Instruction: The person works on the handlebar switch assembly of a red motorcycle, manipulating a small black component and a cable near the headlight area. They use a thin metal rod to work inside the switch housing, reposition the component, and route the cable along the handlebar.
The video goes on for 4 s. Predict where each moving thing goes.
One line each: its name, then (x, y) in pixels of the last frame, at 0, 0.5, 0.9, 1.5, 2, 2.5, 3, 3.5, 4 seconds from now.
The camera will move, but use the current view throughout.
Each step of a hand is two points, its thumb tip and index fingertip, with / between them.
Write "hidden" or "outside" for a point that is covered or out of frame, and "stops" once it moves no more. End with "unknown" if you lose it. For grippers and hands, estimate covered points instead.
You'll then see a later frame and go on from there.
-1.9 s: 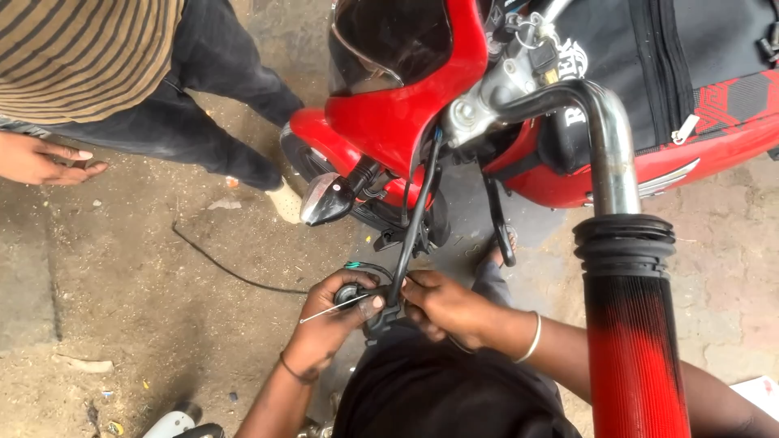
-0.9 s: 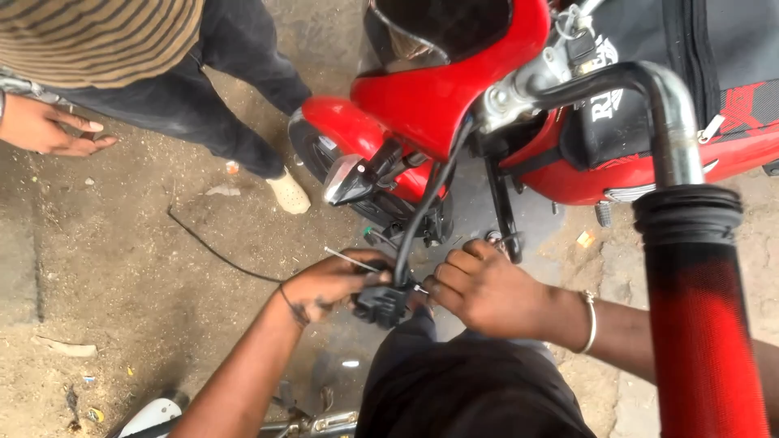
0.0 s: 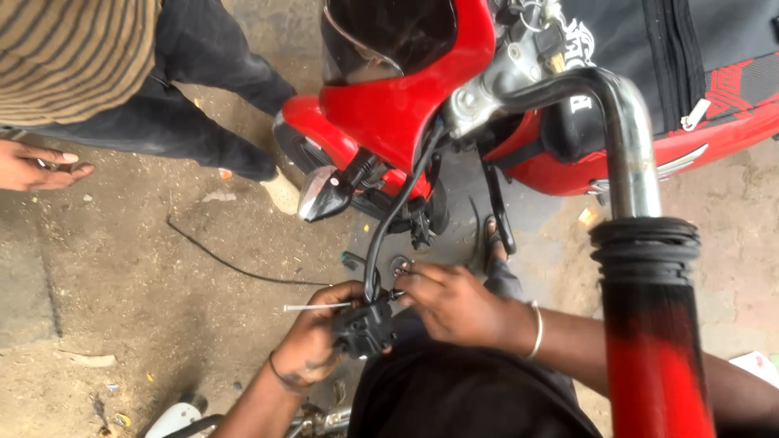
black handlebar switch housing: (364, 328) (390, 309) (414, 315) (391, 328) (391, 322) (391, 319) (388, 326) (409, 329) (401, 311)
black control cable with bare metal wire end: (394, 296) (413, 289) (440, 301) (421, 302) (424, 282) (434, 289) (432, 300) (442, 288) (370, 318)
left hand: (353, 321)/(383, 305) (381, 301)/(387, 278) (401, 308)/(401, 287) (388, 305)/(400, 292) (388, 303)/(404, 286) (391, 297)/(407, 280) (397, 311)/(412, 292) (398, 304)/(413, 279) (385, 294)/(403, 268)
right hand: (412, 306)/(400, 288) (410, 278)/(405, 289) (452, 316)/(444, 297) (443, 319)/(448, 305) (423, 282)/(425, 306) (442, 307)/(442, 290) (473, 316)/(451, 281) (460, 304)/(448, 274) (442, 310)/(441, 299)

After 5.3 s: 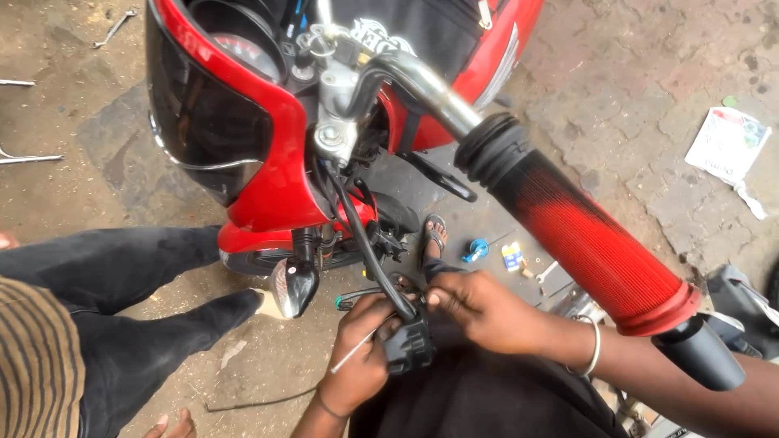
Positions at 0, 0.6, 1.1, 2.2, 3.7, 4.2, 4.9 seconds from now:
black handlebar switch housing: (408, 346) (416, 335) (403, 346) (371, 370) (403, 339) (392, 355) (358, 364)
black control cable with bare metal wire end: (421, 296) (424, 293) (438, 299) (392, 337) (366, 352) (524, 262) (398, 330)
left hand: (401, 326)/(414, 301) (399, 316)/(404, 293) (398, 325)/(406, 302) (369, 343)/(386, 326) (380, 324)/(385, 299) (375, 330)/(385, 309) (369, 356)/(383, 325)
right hand: (430, 300)/(435, 307) (430, 287)/(437, 287) (470, 338)/(454, 289) (443, 338)/(441, 324) (423, 312)/(430, 312) (447, 317)/(439, 299) (410, 349)/(425, 331)

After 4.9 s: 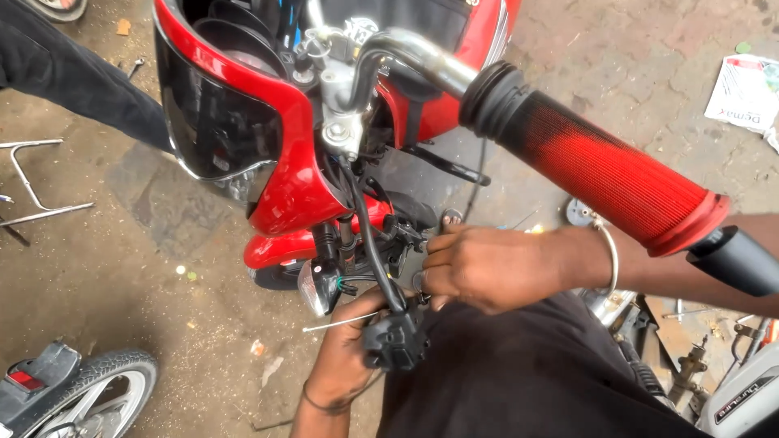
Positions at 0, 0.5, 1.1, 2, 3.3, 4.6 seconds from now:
black handlebar switch housing: (394, 339) (433, 323) (424, 329) (392, 353) (409, 343) (424, 321)
black control cable with bare metal wire end: (426, 298) (432, 265) (433, 259) (419, 307) (435, 304) (437, 275)
left hand: (404, 331)/(412, 300) (413, 305)/(421, 282) (411, 309)/(415, 291) (386, 329)/(405, 301) (388, 322)/(412, 300) (404, 307)/(418, 278)
right hand: (441, 314)/(453, 295) (435, 266)/(450, 293) (466, 285)/(450, 264) (443, 319)/(426, 309) (450, 318)/(459, 300) (445, 274)/(451, 286)

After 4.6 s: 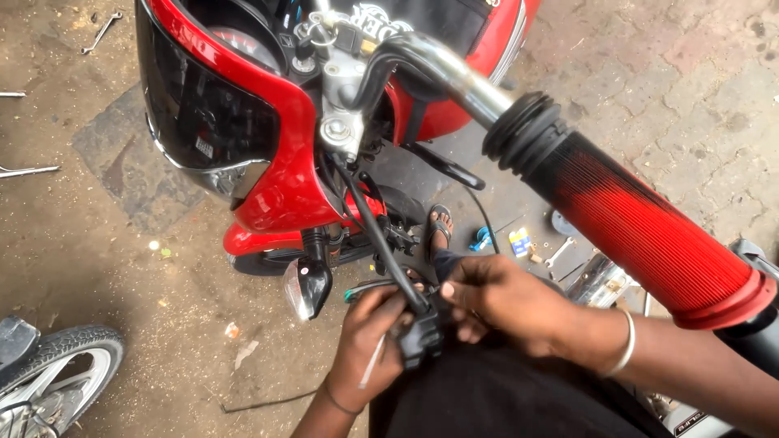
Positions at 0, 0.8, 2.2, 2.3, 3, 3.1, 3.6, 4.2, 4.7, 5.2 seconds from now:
black handlebar switch housing: (420, 338) (403, 363) (407, 358) (408, 356) (397, 355) (395, 359) (391, 387) (346, 389) (348, 380) (366, 323)
black control cable with bare metal wire end: (436, 290) (442, 314) (448, 302) (422, 290) (487, 299) (485, 313) (491, 280) (500, 187) (541, 292) (534, 328)
left hand: (400, 322)/(417, 293) (402, 325)/(419, 310) (405, 321)/(409, 296) (407, 323)/(413, 297) (401, 325)/(405, 295) (397, 330)/(402, 296) (395, 345)/(403, 325) (361, 365)/(372, 347) (355, 355)/(356, 336) (369, 309)/(370, 291)
right hand: (444, 290)/(449, 302) (457, 330)/(471, 316) (454, 322)/(446, 295) (428, 309)/(436, 303) (491, 300)/(470, 292) (486, 326)/(480, 318) (501, 289)/(495, 284) (545, 302)/(530, 289) (548, 296)/(541, 287) (543, 333)/(534, 331)

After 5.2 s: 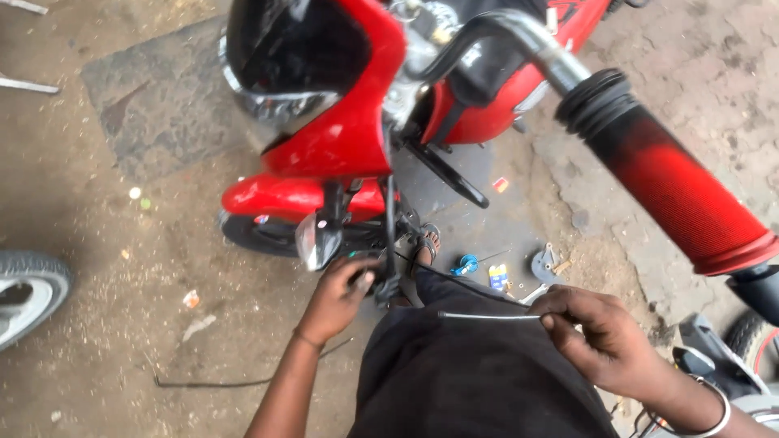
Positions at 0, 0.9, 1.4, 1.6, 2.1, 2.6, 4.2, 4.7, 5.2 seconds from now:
black handlebar switch housing: (380, 280) (401, 249) stops
black control cable with bare metal wire end: (538, 316) (474, 342) (523, 421) (503, 398) outside outside outside (544, 417) outside
left hand: (374, 281)/(377, 265) outside/(400, 435) unknown
right hand: (547, 323)/(538, 319) outside (542, 433)/(524, 421) (535, 415)/(519, 405) outside/(484, 433) outside/(482, 434) outside outside outside

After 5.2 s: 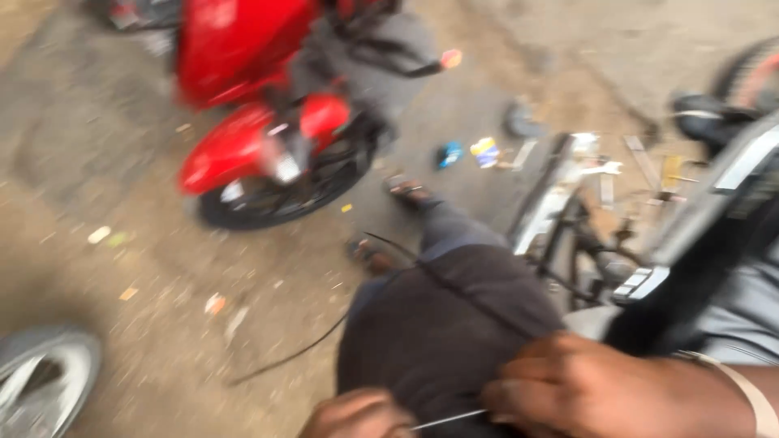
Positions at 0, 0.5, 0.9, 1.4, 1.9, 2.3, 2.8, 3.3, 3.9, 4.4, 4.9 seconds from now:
black control cable with bare metal wire end: (484, 411) (520, 423) (518, 391) (510, 376) (517, 383) (531, 401) (514, 370) (481, 365) (466, 338) (474, 334) (522, 414)
left hand: outside outside (439, 420)/(435, 395) (436, 387)/(434, 365) (441, 390)/(439, 379) (443, 395)/(445, 387) outside/(447, 416) (415, 397)/(401, 379) outside outside outside
right hand: outside/(508, 412) (553, 426)/(524, 407) (554, 404)/(527, 380) (542, 396)/(519, 369) (547, 406)/(521, 377) (565, 404)/(530, 388) (546, 358)/(528, 343) (509, 360)/(490, 345) (550, 390)/(528, 384) (602, 386)/(559, 378) (562, 391)/(521, 395)

